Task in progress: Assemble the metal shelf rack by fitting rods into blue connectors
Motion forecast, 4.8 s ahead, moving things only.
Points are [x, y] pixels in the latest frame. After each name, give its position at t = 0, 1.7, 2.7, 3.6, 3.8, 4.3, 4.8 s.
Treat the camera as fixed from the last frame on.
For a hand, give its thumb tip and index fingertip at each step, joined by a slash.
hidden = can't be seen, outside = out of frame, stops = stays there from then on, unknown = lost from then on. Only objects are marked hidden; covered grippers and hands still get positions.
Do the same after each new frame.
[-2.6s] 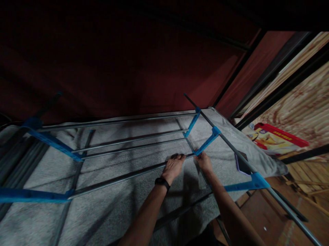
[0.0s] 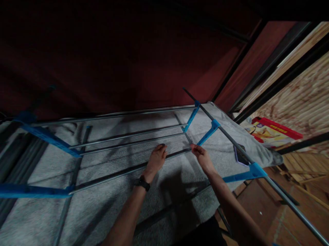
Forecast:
metal rod rack frame with blue connectors: [140, 167] [145, 167] [144, 168] [142, 168] [141, 169] [142, 167] [148, 165]
right hand: [193, 151]/[190, 147] [183, 127]/[183, 130] [183, 127]/[183, 131] unknown

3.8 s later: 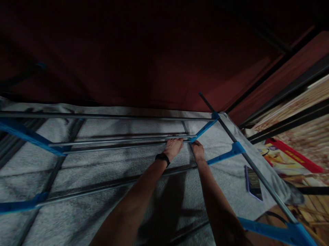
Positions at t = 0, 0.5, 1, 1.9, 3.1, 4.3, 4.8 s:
metal rod rack frame with blue connectors: [135, 180] [136, 177] [144, 177] [139, 180] [142, 180] [147, 181] [149, 181]
left hand: [182, 145]/[183, 142] [166, 146]/[168, 146] [166, 146]/[169, 146] [154, 155]/[157, 147] unknown

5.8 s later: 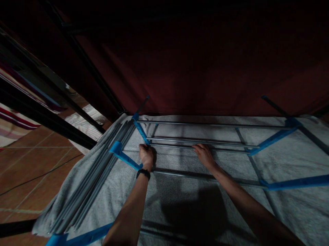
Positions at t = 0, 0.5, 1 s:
left hand: [149, 149]/[148, 146] [151, 148]/[152, 142] [152, 148]/[155, 143]

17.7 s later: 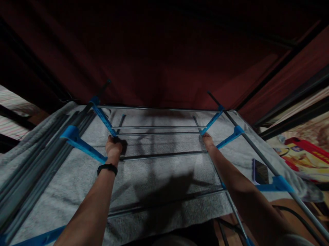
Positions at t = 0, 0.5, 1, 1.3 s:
left hand: [121, 143]/[113, 135] [122, 149]/[120, 141] [122, 154]/[121, 148] [123, 157]/[124, 150]
right hand: [202, 130]/[203, 130] [203, 149]/[202, 143] [205, 153]/[203, 146] [201, 147]/[199, 141]

